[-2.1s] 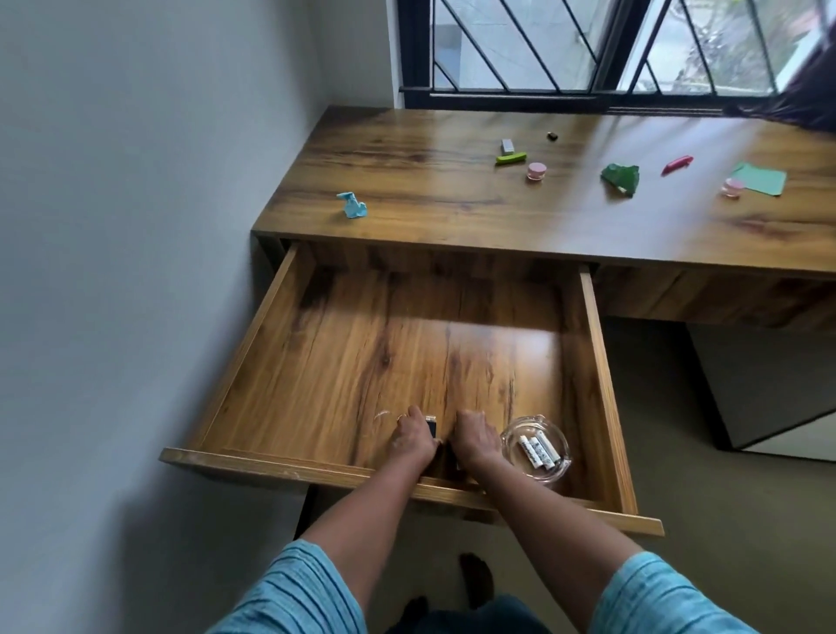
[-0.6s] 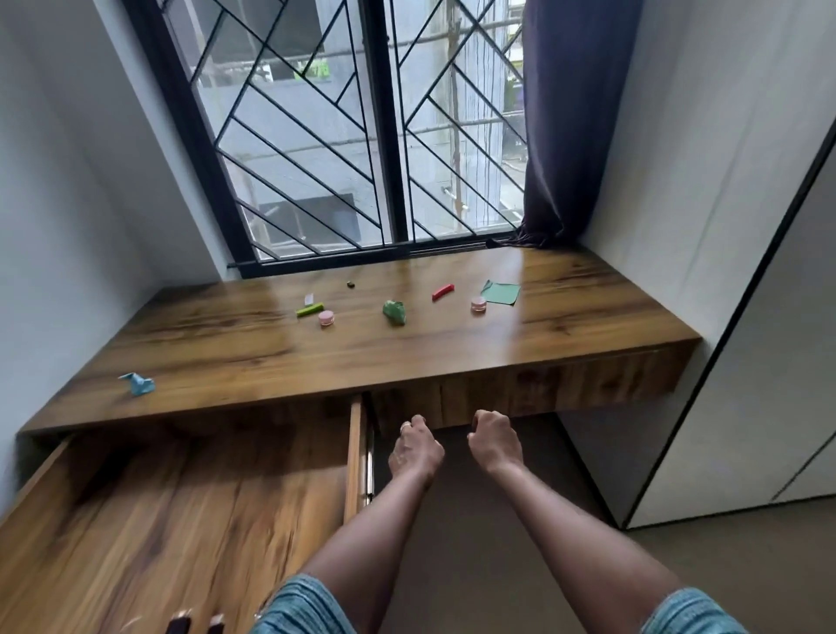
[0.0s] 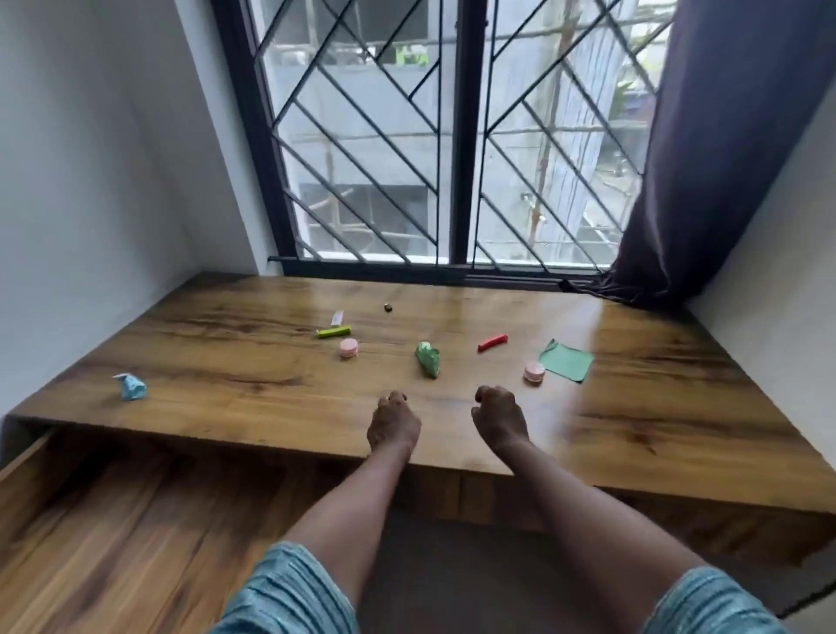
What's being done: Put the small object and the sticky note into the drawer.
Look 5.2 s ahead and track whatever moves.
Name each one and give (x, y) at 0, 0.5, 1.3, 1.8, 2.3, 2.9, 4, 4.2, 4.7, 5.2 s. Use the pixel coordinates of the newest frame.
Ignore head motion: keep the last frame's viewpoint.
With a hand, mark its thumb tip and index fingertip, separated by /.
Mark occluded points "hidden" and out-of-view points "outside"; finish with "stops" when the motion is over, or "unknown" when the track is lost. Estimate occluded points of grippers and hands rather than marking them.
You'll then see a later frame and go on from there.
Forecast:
small white and pink box: (337, 318) (337, 318) (338, 312) (324, 323) (285, 392) (136, 633) outside outside outside outside
tiny black trinket: (388, 307) (388, 307) hidden hidden hidden hidden outside outside outside outside
left hand: (399, 410)/(400, 397) (346, 331)/(339, 329) (341, 304)/(328, 308) (329, 317)/(315, 321) (290, 392)/(279, 400) (136, 633)/outside outside outside outside (190, 594)/(194, 589)
right hand: (483, 404)/(480, 398) (422, 316)/(418, 316) (392, 300)/(386, 306) (381, 316)/(376, 319) (380, 388)/(370, 388) (290, 591)/(303, 577) outside outside outside (223, 608)/(244, 605)

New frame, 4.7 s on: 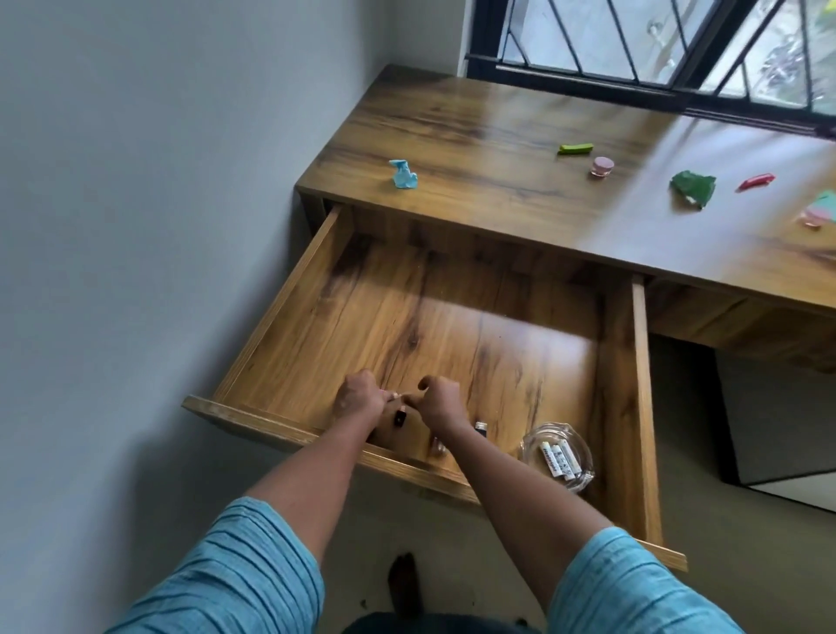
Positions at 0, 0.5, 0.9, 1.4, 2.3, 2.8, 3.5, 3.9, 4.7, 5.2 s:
small white and pink box: (391, 396) (375, 407) stops
round pink jar: (602, 166) (602, 166) (602, 166) (602, 166) (612, 170) (618, 172) (665, 272) (603, 328) (332, 395) (302, 371)
round pink jar: (815, 217) (815, 217) (815, 217) (815, 217) hidden hidden hidden (735, 314) (431, 376) (339, 372)
left hand: (391, 391)/(376, 393) (553, 341)/(539, 341) (737, 344)/(717, 343) (769, 273)/(743, 273) (610, 161)/(595, 144) (625, 177)/(606, 169) (676, 281)/(654, 261) (612, 337)/(594, 308) (343, 403)/(322, 383) (303, 378)/(297, 361)
right hand: (410, 396)/(416, 388) (600, 352)/(604, 355) (799, 366)/(801, 370) outside (800, 194)/(792, 199) (797, 199)/(781, 199) (821, 290)/(798, 279) (748, 309)/(724, 290) (428, 383)/(418, 351) (336, 387)/(335, 357)

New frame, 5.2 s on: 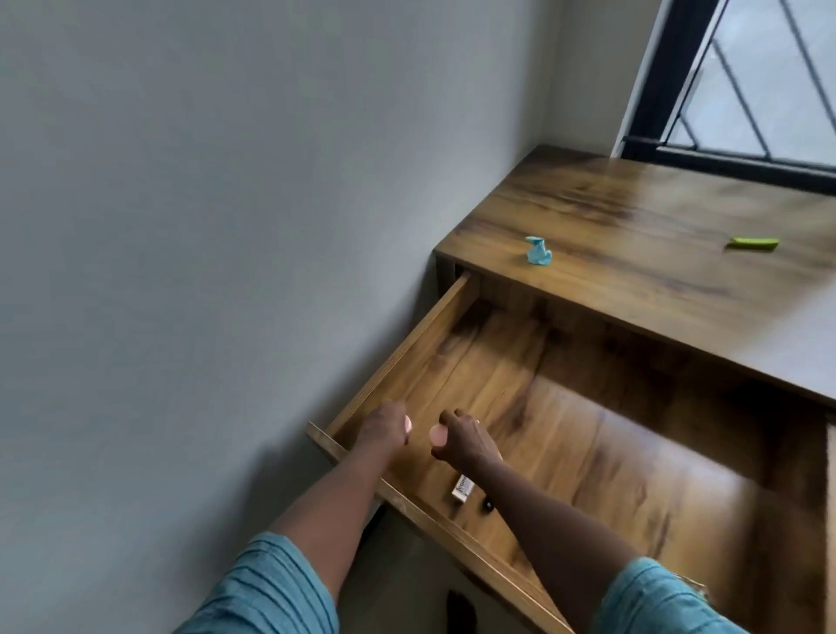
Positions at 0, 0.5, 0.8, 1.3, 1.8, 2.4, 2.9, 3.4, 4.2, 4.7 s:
round pink jar: (405, 425) (398, 431) (396, 436) (392, 433) stops
round pink jar: (439, 435) (427, 450) (424, 457) stops
left hand: (405, 433)/(403, 414) (396, 431)/(396, 421) (395, 434)/(395, 423) (418, 421)/(416, 416) (627, 498)/(618, 497) outside outside outside (784, 236)/(765, 230) (777, 242)/(759, 241)
right hand: (434, 451)/(438, 419) (423, 460)/(426, 428) (421, 468)/(426, 431) (457, 465)/(471, 422) (677, 541)/(691, 522) outside outside outside outside outside

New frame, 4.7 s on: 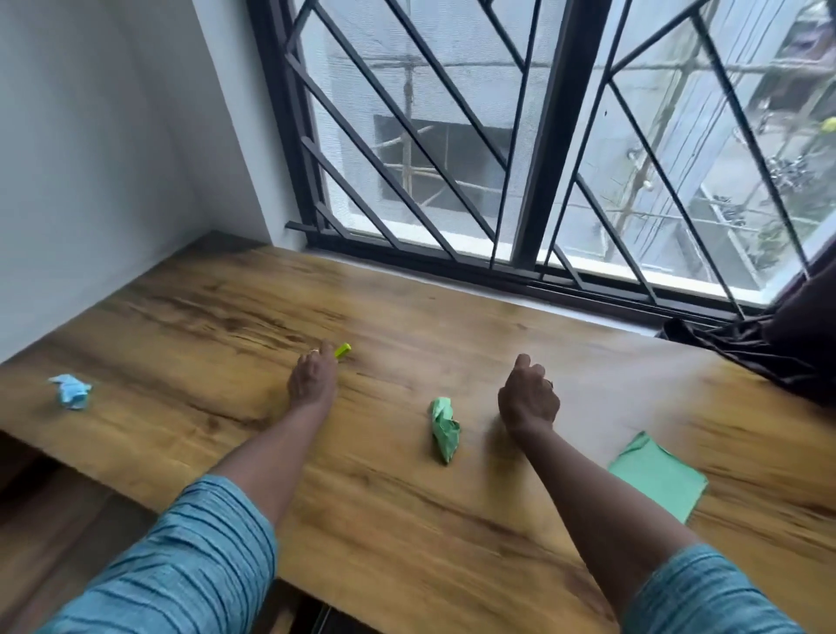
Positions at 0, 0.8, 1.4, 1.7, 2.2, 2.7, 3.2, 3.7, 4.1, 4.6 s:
lime green clip: (336, 354) (230, 566) outside outside outside outside outside outside outside outside
left hand: (325, 359)/(322, 355) (189, 607)/(211, 572) outside outside outside outside outside outside outside outside
right hand: (527, 383)/(524, 368) outside/(386, 571) outside outside outside outside outside outside outside outside

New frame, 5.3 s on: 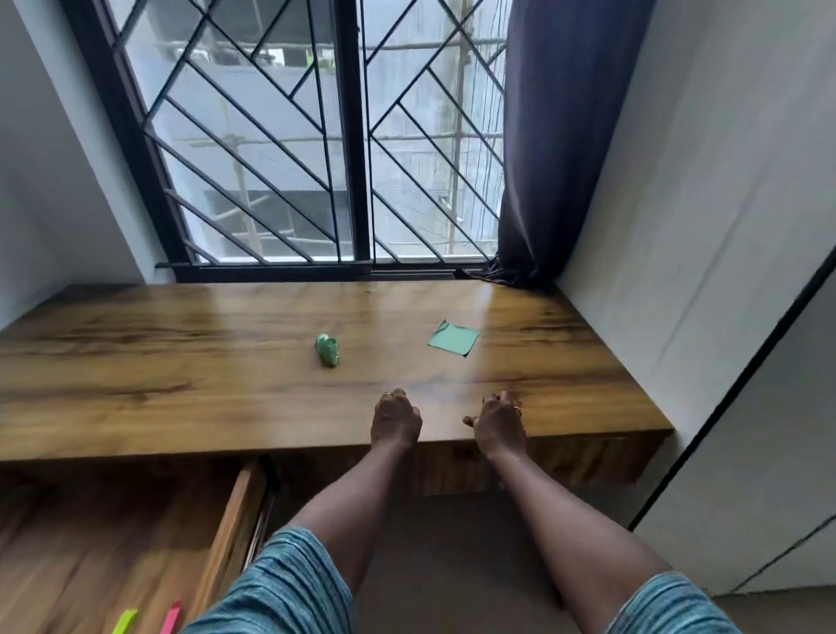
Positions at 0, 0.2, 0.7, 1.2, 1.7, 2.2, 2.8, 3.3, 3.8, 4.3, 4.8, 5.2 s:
wooden drawer: (111, 549) (111, 549) (111, 549) (111, 549) (111, 549) (111, 549) (111, 549) (111, 549) (111, 549) (111, 549) (111, 549) outside
flat green sticky note: (453, 339) (453, 339) (454, 337) (451, 332) (430, 350) (397, 414) (224, 585) outside outside outside outside outside
left hand: (406, 405)/(398, 395) (408, 361)/(402, 362) (447, 340)/(422, 334) (439, 332)/(432, 329) (415, 349)/(408, 351) (374, 431)/(383, 421) (171, 629)/(194, 598) outside outside outside outside outside
right hand: (473, 413)/(486, 400) (469, 368)/(482, 358) (460, 337)/(474, 324) (460, 326)/(463, 323) (455, 353)/(451, 352) (422, 428)/(423, 425) (262, 591)/(268, 577) outside outside outside outside outside

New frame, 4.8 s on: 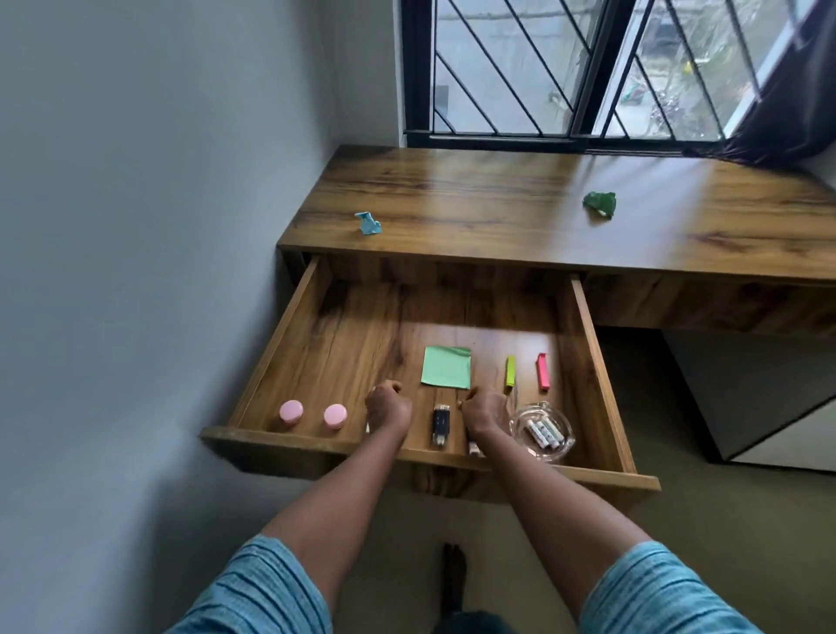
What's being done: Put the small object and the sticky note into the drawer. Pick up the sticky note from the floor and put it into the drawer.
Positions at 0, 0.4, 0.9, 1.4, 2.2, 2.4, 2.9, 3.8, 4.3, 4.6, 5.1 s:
wooden drawer: (438, 373) (434, 386) (433, 370) (438, 320) (445, 298) (444, 298) (443, 299) (418, 301) stops
crumpled green paper: (601, 204) (601, 204) (601, 204) (601, 204) (601, 204) (601, 204) (601, 204) (601, 204) (601, 204) (591, 198) (527, 197)
left hand: (398, 397)/(397, 384) (404, 465)/(402, 438) (408, 429)/(412, 420) (428, 346)/(428, 347) (413, 287)/(411, 289) unknown
right hand: (468, 400)/(464, 406) (443, 483)/(444, 468) (448, 476)/(453, 463) (456, 400)/(457, 383) (455, 316)/(455, 303) unknown

